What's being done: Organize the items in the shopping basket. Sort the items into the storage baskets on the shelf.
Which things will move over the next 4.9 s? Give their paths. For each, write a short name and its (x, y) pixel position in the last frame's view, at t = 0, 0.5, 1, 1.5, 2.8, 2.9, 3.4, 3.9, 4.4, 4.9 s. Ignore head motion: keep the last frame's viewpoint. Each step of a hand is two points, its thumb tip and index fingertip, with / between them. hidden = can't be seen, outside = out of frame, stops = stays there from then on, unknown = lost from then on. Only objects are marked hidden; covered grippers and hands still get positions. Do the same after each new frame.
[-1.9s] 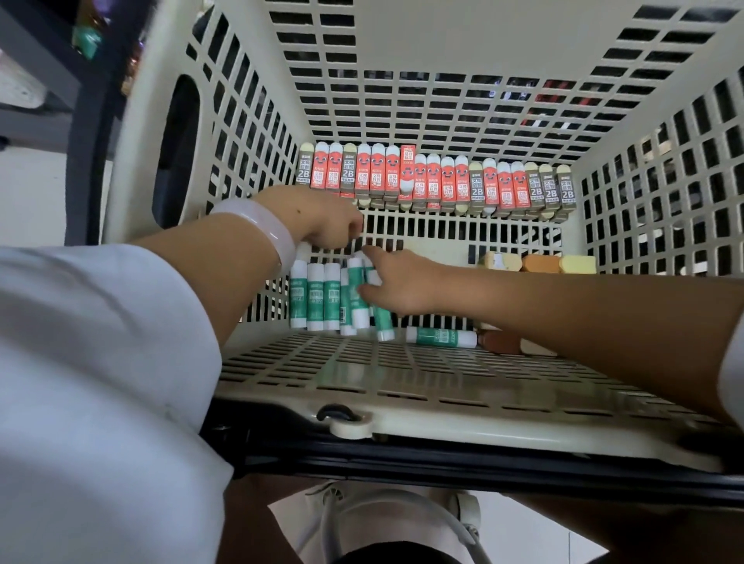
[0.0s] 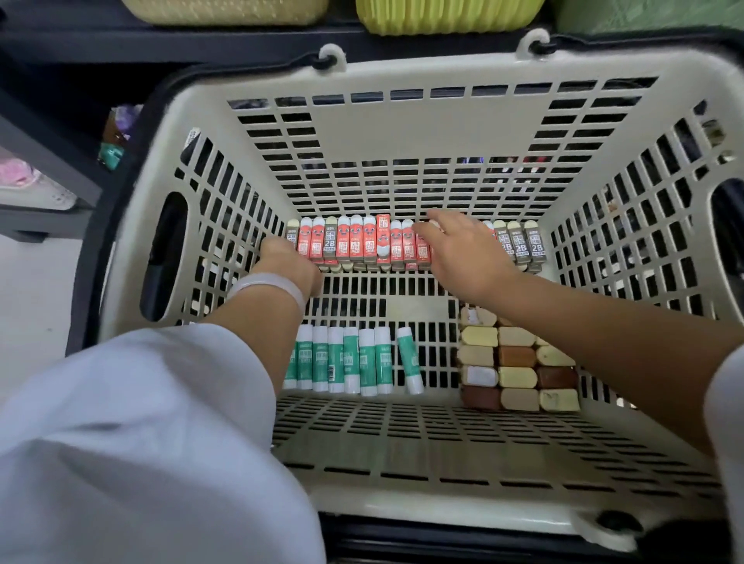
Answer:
white shopping basket: (418, 297) (418, 297) (418, 297) (418, 297) (418, 297) (418, 297) (503, 233) (633, 239) (636, 216) (636, 216)
beige perforated storage basket: (227, 9) (227, 9) (227, 9) (227, 9) (227, 9) (227, 9) (227, 9) (227, 9) (227, 9) outside
bunch of red and dark erasers: (312, 240) (313, 237) (312, 232) (302, 223) (268, 134) (206, 124) (119, 159) (186, 168) (212, 46) outside
right hand: (434, 251)/(413, 218) (431, 282)/(415, 228) (425, 285)/(413, 228) (430, 283)/(414, 228) (382, 196)/(361, 176) (267, 224)/(248, 182) (132, 282)/(146, 207) (342, 250)/(349, 193) outside outside

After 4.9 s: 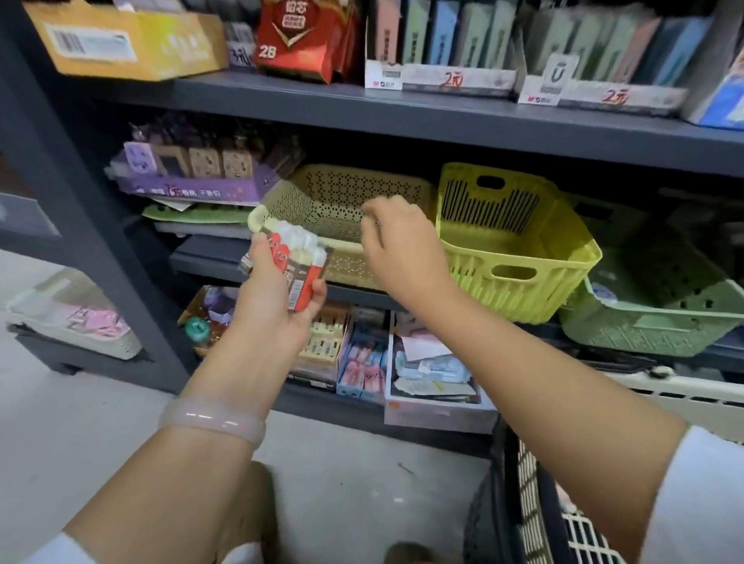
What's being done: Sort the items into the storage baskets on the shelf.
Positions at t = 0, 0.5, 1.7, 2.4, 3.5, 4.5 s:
beige perforated storage basket: (343, 221) (358, 236) (351, 246) stops
bunch of red and dark erasers: (291, 258) (279, 199) (262, 173) (225, 198) (225, 178) (230, 177)
dark 2B eraser: hidden hidden (290, 183) (307, 250) hidden hidden
red and white eraser: hidden hidden hidden (229, 222) (258, 186) (291, 255)
left hand: (264, 227)/(304, 239) (253, 165)/(289, 188) (241, 152)/(273, 158) (207, 168)/(244, 191) (205, 153)/(237, 170) (210, 156)/(241, 173)
right hand: (358, 210)/(359, 207) (377, 281)/(353, 255) (284, 166)/(293, 171) (311, 244)/(311, 249) (267, 172)/(271, 169) (251, 170)/(253, 175)

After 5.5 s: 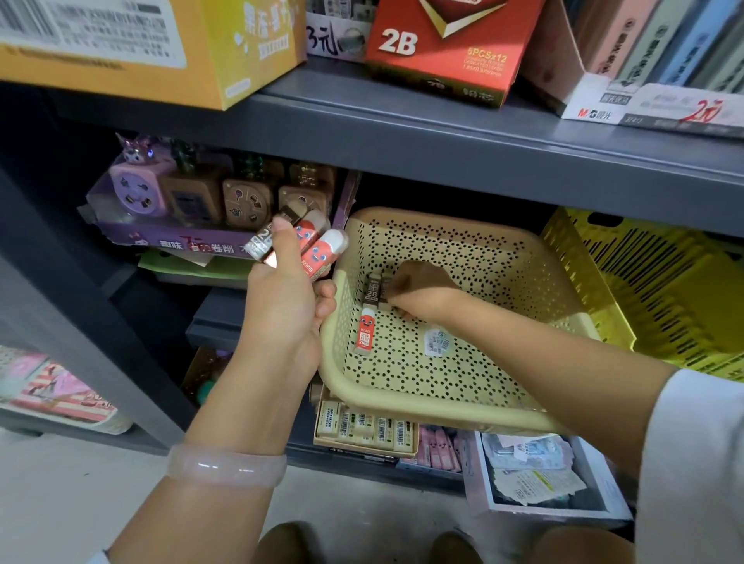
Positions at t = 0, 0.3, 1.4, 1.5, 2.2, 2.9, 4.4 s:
red and white eraser: (324, 252) (323, 253) (388, 324) (382, 329) (379, 339) stops
red and white eraser: hidden hidden (339, 259) (339, 258) (348, 254) (395, 340) (394, 339)
red and white eraser: hidden hidden hidden hidden (322, 239) (325, 239) (372, 241)
left hand: (280, 210)/(321, 241) (281, 212)/(322, 240) (295, 215)/(335, 230) (294, 215)/(337, 231) (298, 213)/(339, 233) (299, 213)/(333, 242) (310, 218)/(338, 245)
right hand: (380, 295)/(384, 290) (375, 308)/(374, 261) (392, 304)/(391, 303) (385, 307)/(385, 306) (368, 240)/(367, 236) (382, 323)/(388, 311) (400, 227)/(398, 227)

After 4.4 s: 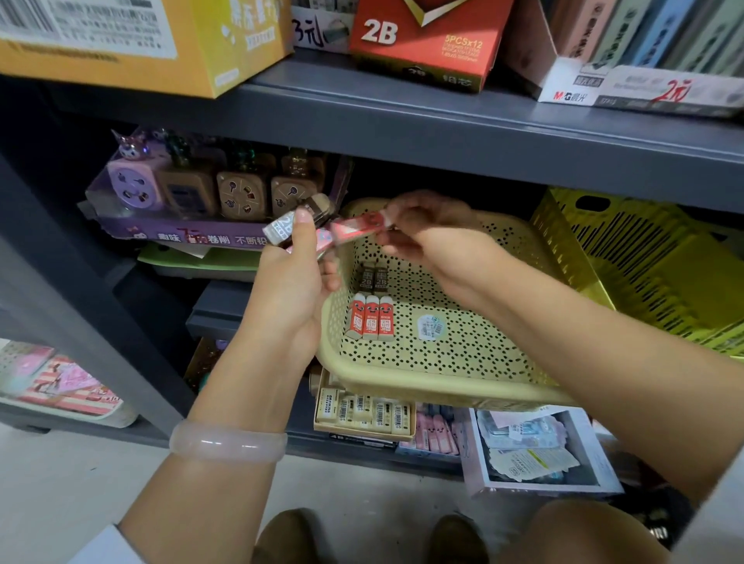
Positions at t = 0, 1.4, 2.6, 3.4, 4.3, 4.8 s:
red and white eraser: (362, 226) (402, 319) stops
red and white eraser: (319, 240) (336, 239) (420, 318) stops
dark 2B eraser: hidden hidden (384, 307) (384, 307) (404, 278) (393, 281)
right hand: (389, 213)/(386, 213) (353, 239)/(348, 252) (406, 342)/(407, 303) (412, 340)/(402, 293) (420, 272)/(400, 264) (406, 250)/(393, 248)

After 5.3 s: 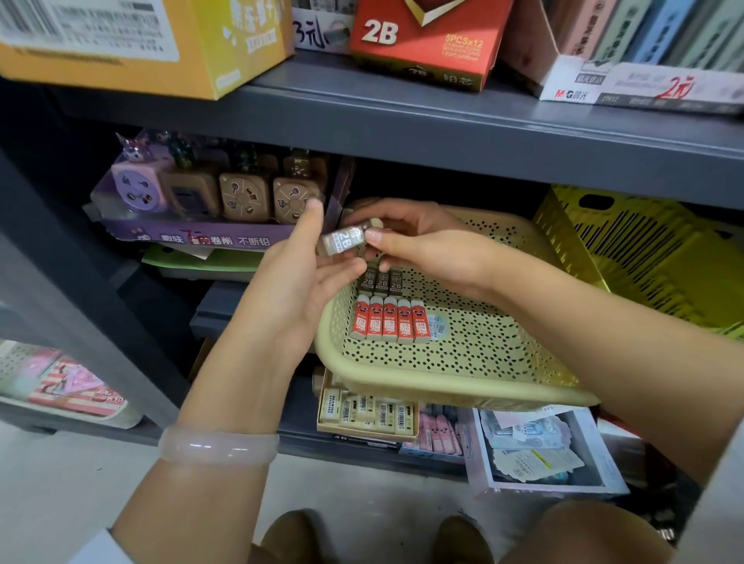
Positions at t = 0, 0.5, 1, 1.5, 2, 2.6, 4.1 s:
dark 2B eraser: hidden hidden (361, 244) (409, 278) stops
dark 2B eraser: hidden hidden hidden hidden hidden (403, 233) (420, 286)
dark 2B eraser: hidden hidden hidden hidden hidden (361, 227) (434, 285)
left hand: (327, 203)/(350, 229) (341, 239)/(332, 236) (345, 237)/(332, 232) (344, 236)/(330, 231) (347, 235)/(333, 232) (353, 231)/(353, 238) (361, 232)/(372, 235)
right hand: (361, 235)/(342, 222) (379, 227)/(376, 214) (374, 226)/(376, 222) (398, 259)/(408, 264) (408, 248)/(411, 260) (403, 214)/(405, 211) (433, 274)/(426, 271)

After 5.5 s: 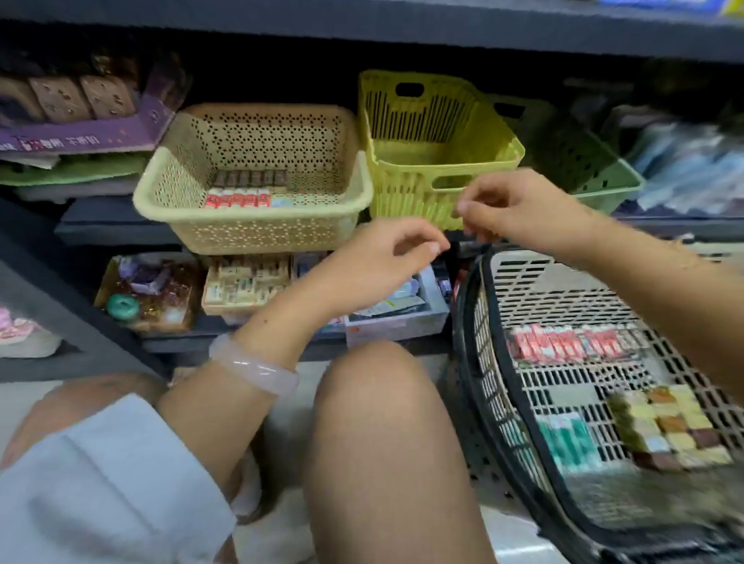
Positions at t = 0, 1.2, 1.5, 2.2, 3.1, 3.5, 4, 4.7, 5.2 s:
bunch of mostly red erasers: (535, 345) (489, 346) (490, 343) (494, 340) (527, 280) (402, 184) (150, 117) (134, 108) (142, 109)
red and white eraser: hidden hidden hidden hidden (545, 271) (432, 159) (288, 169) (276, 199) (274, 201)
left hand: (435, 242)/(452, 246) (481, 352)/(440, 358) (491, 342)/(448, 353) (501, 329)/(473, 345) (547, 271)/(516, 271) (425, 169)/(410, 170) (184, 109)/(167, 105) (176, 102)/(164, 98) (184, 106)/(172, 101)
right hand: (456, 205)/(454, 216) (542, 351)/(528, 347) (537, 342)/(521, 338) (522, 342)/(508, 339) (542, 272)/(549, 282) (419, 165)/(435, 180) (281, 158)/(309, 163) (270, 191)/(277, 191) (276, 219)/(273, 195)

